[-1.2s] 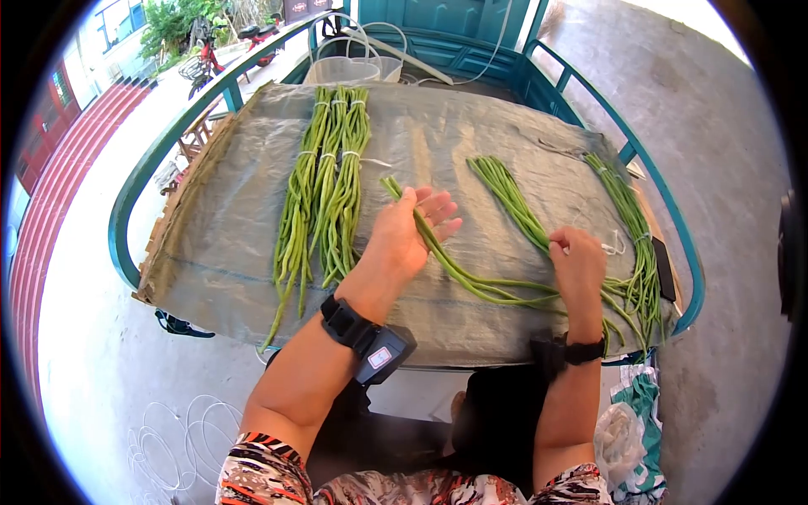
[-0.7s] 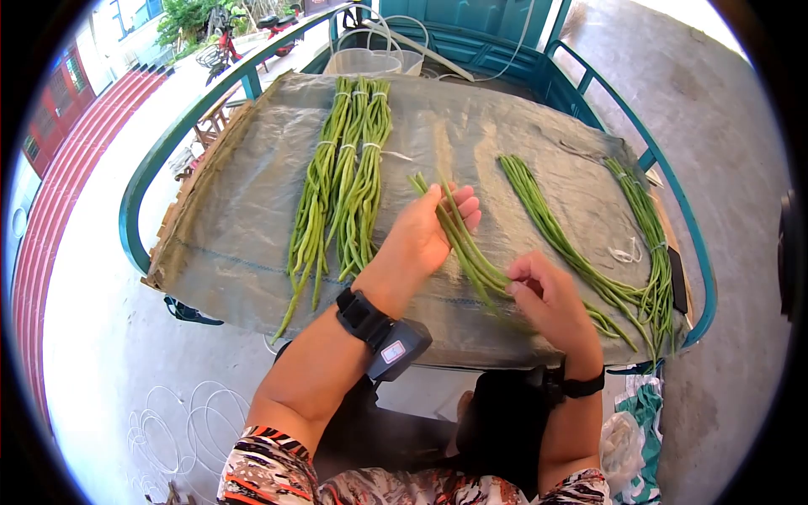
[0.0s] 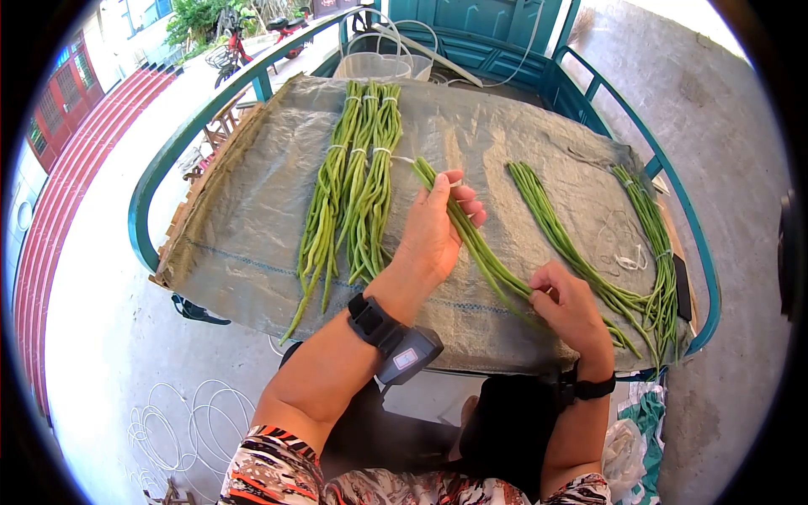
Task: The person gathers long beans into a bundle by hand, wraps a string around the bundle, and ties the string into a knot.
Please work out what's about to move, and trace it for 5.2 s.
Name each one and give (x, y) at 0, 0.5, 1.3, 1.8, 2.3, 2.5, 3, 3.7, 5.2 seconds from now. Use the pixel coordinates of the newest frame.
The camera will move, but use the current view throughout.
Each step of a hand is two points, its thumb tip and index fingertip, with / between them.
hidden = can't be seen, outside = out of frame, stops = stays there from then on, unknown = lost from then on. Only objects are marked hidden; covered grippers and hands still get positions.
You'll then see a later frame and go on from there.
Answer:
untied bunch of green long beans: (487, 261) (495, 275) (495, 277) (493, 263) (497, 264) (495, 268) (498, 275) (490, 273) (493, 269)
left hand: (441, 177)/(459, 177) (448, 184)/(462, 187) (457, 204)/(473, 207) (441, 187)/(460, 183) (443, 182)/(459, 181) (439, 189)/(451, 193) (445, 191)/(455, 196) (448, 193)/(458, 198) (442, 186)/(451, 189)
right hand: (540, 296)/(540, 285) (578, 259)/(583, 244) (523, 290)/(522, 282) (537, 289)/(537, 283) (542, 280)/(541, 283) (584, 258)/(585, 264) (585, 225)/(588, 222) (563, 212)/(566, 217) (542, 267)/(542, 274)

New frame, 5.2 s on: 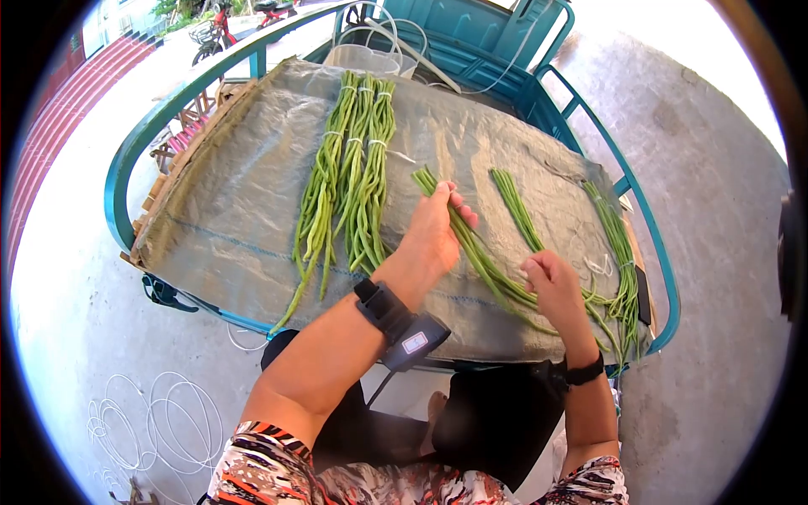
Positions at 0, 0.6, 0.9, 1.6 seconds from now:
right hand: (529, 266)/(528, 272) (537, 236)/(539, 237) (542, 223)/(546, 224) (500, 261)/(505, 256)

